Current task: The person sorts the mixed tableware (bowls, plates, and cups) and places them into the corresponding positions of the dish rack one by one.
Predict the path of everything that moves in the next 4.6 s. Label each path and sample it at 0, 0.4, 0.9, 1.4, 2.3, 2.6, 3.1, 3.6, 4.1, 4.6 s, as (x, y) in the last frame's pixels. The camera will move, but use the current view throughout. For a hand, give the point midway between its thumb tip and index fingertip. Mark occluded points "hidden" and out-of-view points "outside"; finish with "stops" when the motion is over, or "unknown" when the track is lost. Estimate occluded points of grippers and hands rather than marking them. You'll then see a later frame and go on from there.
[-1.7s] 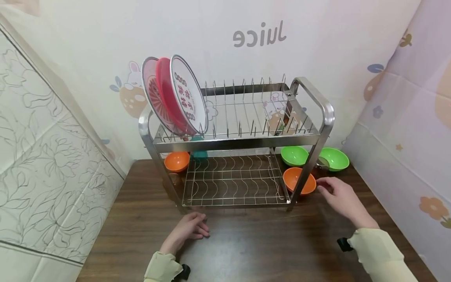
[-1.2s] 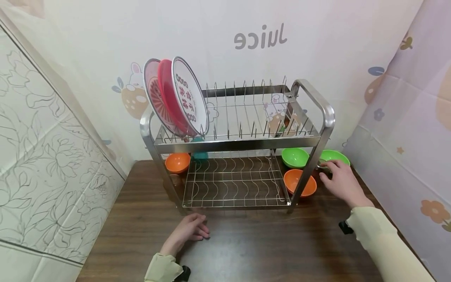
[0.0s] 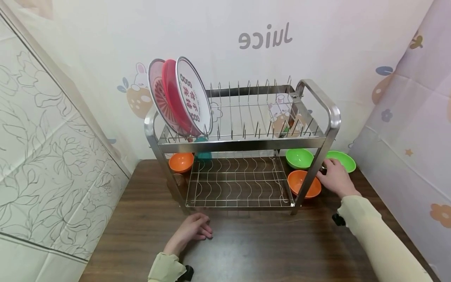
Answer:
translucent pink cup: (325, 168) (328, 166) (335, 174) (345, 186) (322, 218) (308, 224) (287, 230) (269, 234) (253, 239) (248, 239)
left hand: (215, 221) (215, 221) (215, 221) (215, 220) (216, 220) (216, 220) (217, 220) (224, 221) (246, 223) (257, 228)
right hand: (326, 165) (329, 164) (341, 171) (352, 181) (342, 206) (326, 212) (308, 214) (285, 218) (263, 221) (257, 221)

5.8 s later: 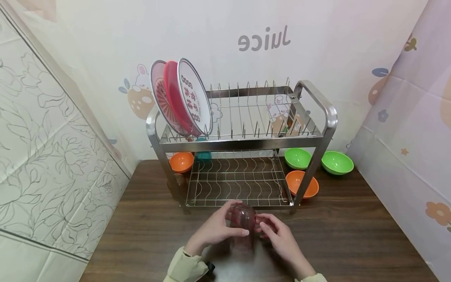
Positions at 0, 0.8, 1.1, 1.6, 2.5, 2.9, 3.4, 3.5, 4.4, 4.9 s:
translucent pink cup: (242, 227) (229, 191) (226, 175) (224, 159) (230, 153) stops
left hand: (253, 218) (237, 184) (232, 168) (233, 155) (241, 154) (241, 154) (239, 148) (240, 148) (243, 143) (232, 150)
right hand: (265, 221) (278, 230) stops

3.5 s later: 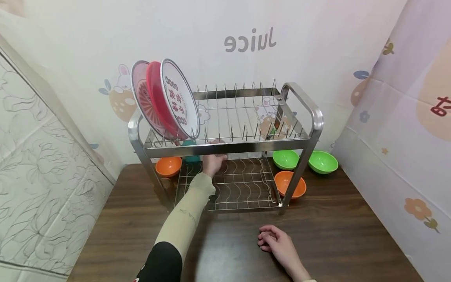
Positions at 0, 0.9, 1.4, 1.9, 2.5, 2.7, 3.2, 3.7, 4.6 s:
left hand: (229, 149) (232, 145) (220, 153) (226, 186) (212, 228) (198, 229) (164, 206) (163, 187) (173, 184)

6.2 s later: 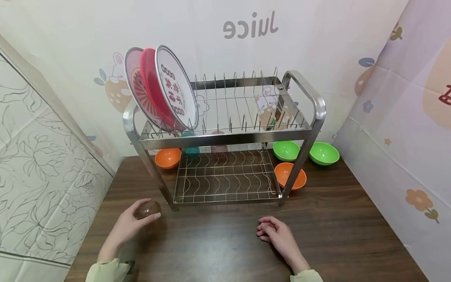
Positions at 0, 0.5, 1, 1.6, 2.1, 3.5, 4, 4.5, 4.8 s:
translucent brown cup: (149, 215) (168, 229) (195, 237) (225, 233) (232, 233) (247, 206) (251, 178) (246, 157) (248, 149)
left hand: (159, 207) (178, 216) (204, 220) (232, 219) (242, 219) (214, 216) (211, 219) stops
right hand: (267, 224) (267, 224) (267, 224) (253, 228) (244, 229) (254, 201) (261, 174) (255, 152) (255, 148)

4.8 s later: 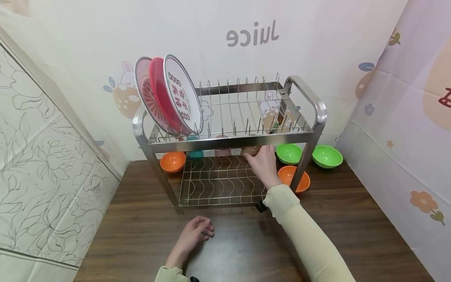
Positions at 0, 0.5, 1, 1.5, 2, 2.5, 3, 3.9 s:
right hand: (258, 151) (257, 143) (257, 144) (257, 141) (256, 143) (252, 140) (247, 155) (269, 193)

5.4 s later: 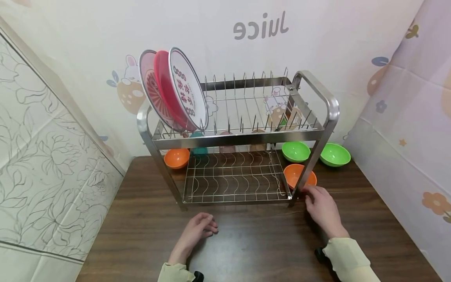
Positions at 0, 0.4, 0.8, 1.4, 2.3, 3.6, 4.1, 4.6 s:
orange plastic bowl: (300, 178) (304, 182) (312, 186) (313, 200) (295, 231) (249, 237) (245, 230) (229, 208)
left hand: (219, 219) (219, 219) (219, 220) (220, 220) (228, 225) (257, 247) (250, 239) (232, 215)
right hand: (313, 194) (312, 196) (317, 199) (321, 204) (302, 229) (265, 242) (271, 230) (278, 227)

